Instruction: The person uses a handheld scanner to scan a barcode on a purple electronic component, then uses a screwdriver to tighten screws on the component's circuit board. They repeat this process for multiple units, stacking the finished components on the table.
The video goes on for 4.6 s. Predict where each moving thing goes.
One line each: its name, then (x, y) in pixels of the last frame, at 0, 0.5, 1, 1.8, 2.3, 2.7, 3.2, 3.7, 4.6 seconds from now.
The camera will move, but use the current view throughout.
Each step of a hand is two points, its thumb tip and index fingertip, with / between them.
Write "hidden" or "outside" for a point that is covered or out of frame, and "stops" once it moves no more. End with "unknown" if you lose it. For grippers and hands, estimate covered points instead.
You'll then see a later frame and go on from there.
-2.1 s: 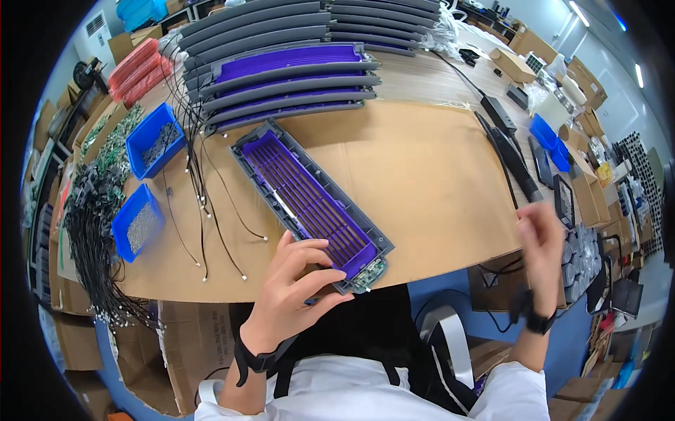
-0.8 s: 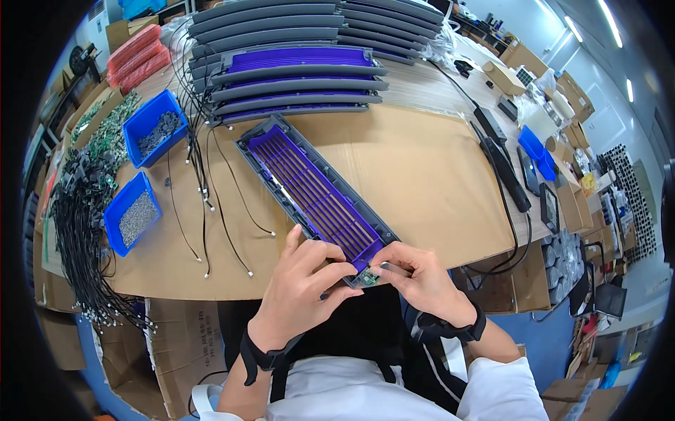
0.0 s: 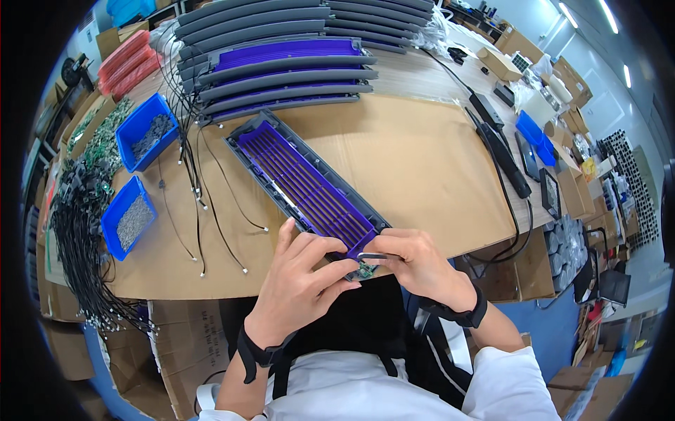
metal tweezers: (380, 257) (393, 260) hidden hidden (442, 221) (412, 253) (407, 232) (377, 232) (335, 245)
left hand: (352, 284)/(353, 268) (349, 282)/(357, 267) (349, 284)/(356, 266) (345, 279)/(356, 263) (349, 281)/(340, 260) (350, 280)/(343, 260) (350, 279)/(348, 266) (350, 286)/(344, 266) (353, 284)/(350, 262)
right hand: (378, 260)/(370, 253) (399, 274)/(391, 252) (391, 289)/(372, 247) (390, 285)/(371, 249) (416, 234)/(416, 221) (373, 260)/(372, 253) (369, 253)/(371, 249) (361, 250)/(368, 248) (364, 251)/(368, 250)

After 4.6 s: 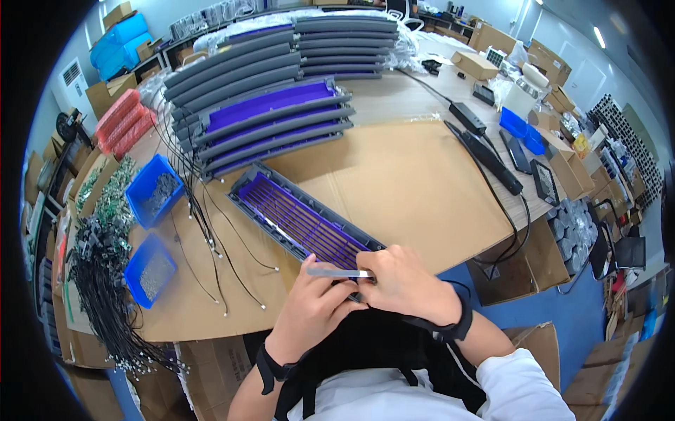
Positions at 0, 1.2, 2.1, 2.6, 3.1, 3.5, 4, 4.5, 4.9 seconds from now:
gray and purple grille housing: (306, 226) (445, 136) (440, 145) stops
gray and purple grille housing: (270, 105) (270, 105) (312, 163) (347, 240) (351, 239) (348, 243) (353, 240) (356, 241) (359, 244)
metal tweezers: (341, 274) (453, 125) (386, 163) (394, 235) (298, 310) (320, 306) (329, 288) (330, 291) (334, 323)
left hand: (362, 305)/(356, 287) (316, 294)/(316, 287) (268, 314)/(257, 310) (302, 319)/(277, 280) (310, 309)/(282, 270) (318, 314)/(290, 267) (329, 313)/(313, 284) (326, 312)/(317, 294) (324, 315)/(315, 300)
right hand: (367, 275)/(371, 274) (451, 140)/(463, 133) (407, 151)/(386, 147) (414, 247)/(404, 236) (315, 307)/(308, 294) (338, 309)/(319, 296) (355, 289)/(338, 288) (354, 290)/(344, 289) (350, 301)/(348, 295)

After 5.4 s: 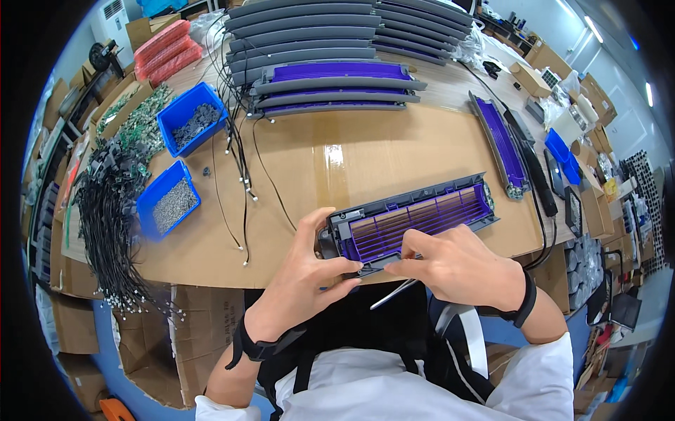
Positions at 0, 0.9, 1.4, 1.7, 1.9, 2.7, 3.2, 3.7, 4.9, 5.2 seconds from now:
gray and purple grille housing: (409, 223) (401, 222) (394, 224) (381, 225) (378, 224) (376, 220) (374, 219) (375, 217) (342, 203) (338, 201)
metal tweezers: (393, 294) (386, 271) (399, 274) (368, 276) (358, 278) (389, 268) (379, 261) (411, 260) (418, 272) (408, 274)
left hand: (353, 284)/(355, 268) (342, 284)/(359, 267) (329, 283)/(343, 266) (297, 268)/(314, 252) (291, 262)/(311, 243) (334, 258)/(340, 247) (339, 260)/(351, 246) (354, 262)/(379, 244) (357, 254)/(378, 245) (343, 247)/(364, 240)
right hand: (417, 272)/(404, 268) (413, 255)/(402, 246) (418, 255)/(400, 251) (393, 259)/(378, 252) (382, 261)/(379, 254) (409, 253)/(389, 247) (402, 249)/(385, 243) (430, 248)/(412, 243) (435, 267)/(417, 255) (425, 264)/(409, 252)

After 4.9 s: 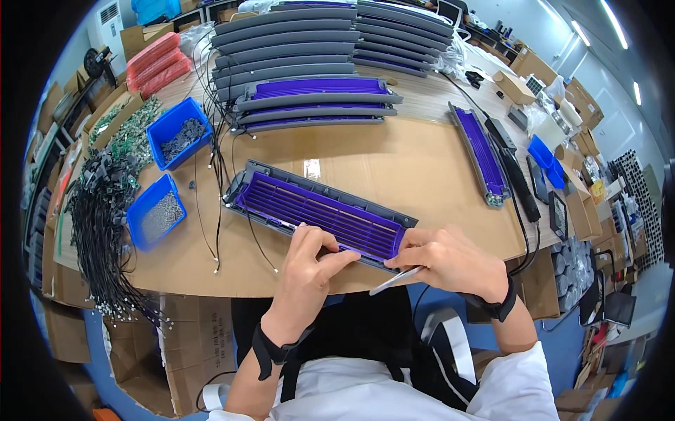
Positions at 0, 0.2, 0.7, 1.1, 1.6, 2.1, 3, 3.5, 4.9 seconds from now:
metal tweezers: (395, 280) (386, 283) (414, 233) (405, 235) (414, 233) (396, 250) (396, 251) (385, 251) (377, 252)
left hand: (334, 263)/(354, 254) (321, 256)/(341, 250) (366, 280)/(363, 260) (374, 277)/(370, 263) (375, 277)/(366, 257) (374, 277)/(374, 264) (372, 278)/(375, 265) (374, 277)/(373, 265) (368, 278)/(373, 262)
right hand: (412, 275)/(394, 263) (403, 272)/(386, 260) (401, 250)/(399, 251) (397, 268)/(397, 272) (386, 265)/(389, 260) (387, 255)/(386, 248) (394, 254)/(385, 247) (397, 254)/(382, 245) (392, 253)/(381, 246)

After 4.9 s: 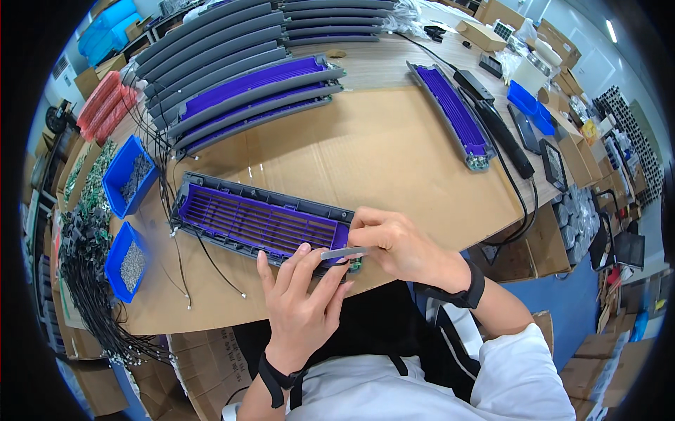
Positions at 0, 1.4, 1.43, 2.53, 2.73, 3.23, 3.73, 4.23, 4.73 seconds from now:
metal tweezers: (346, 253) hidden hidden (387, 269) (375, 259) (387, 247) (402, 253) (375, 227) (397, 201)
left hand: (342, 283)/(343, 266) (344, 284)/(340, 268) (343, 283)/(340, 267) (347, 277)/(307, 254) (348, 277)/(305, 255) (345, 276)/(327, 265) (342, 277)/(332, 267) stops
right hand: (364, 250)/(348, 246) (388, 282)/(355, 249) (387, 281)/(355, 248) (346, 268)/(338, 265) (343, 267)/(339, 265) (351, 263)/(349, 259) (360, 265)/(357, 263) (346, 251)/(347, 246) (361, 243)/(362, 240)

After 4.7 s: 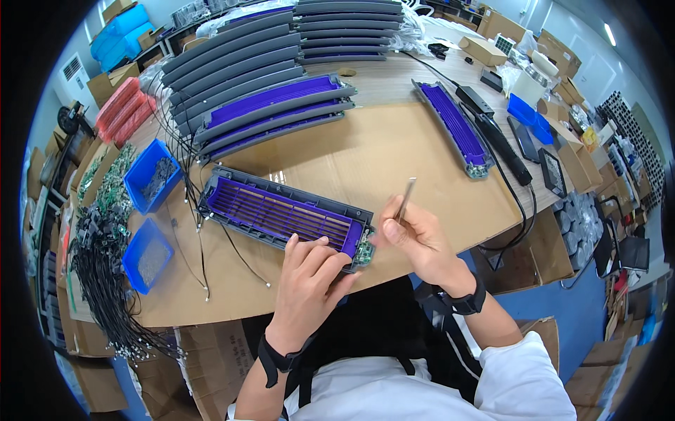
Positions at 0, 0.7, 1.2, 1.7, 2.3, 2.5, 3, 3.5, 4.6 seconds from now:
gray and purple grille housing: (287, 216) (283, 212) (329, 231) (453, 119) (455, 114) stops
gray and purple grille housing: (273, 100) (273, 100) (273, 100) (273, 100) (266, 105) (265, 108) (339, 172) (332, 215) (334, 216)
metal tweezers: (404, 202) (340, 236) (356, 233) (471, 118) (292, 112) (283, 110) (411, 170) (350, 272) (311, 254)
left hand: (353, 275)/(347, 262) (356, 277)/(349, 264) (351, 306)/(353, 288) (302, 283)/(304, 274) (307, 279)/(305, 272) (306, 277)/(304, 271) (296, 296)/(241, 257) (341, 325)/(350, 303) (315, 284)/(293, 252)
right hand: (372, 239)/(373, 237) (356, 248)/(362, 244) (382, 235)/(384, 217) (475, 134)/(484, 132) (318, 104)/(316, 100) (311, 104)/(306, 99) (417, 162)/(404, 156) (362, 252)/(346, 244) (329, 267)/(326, 262)

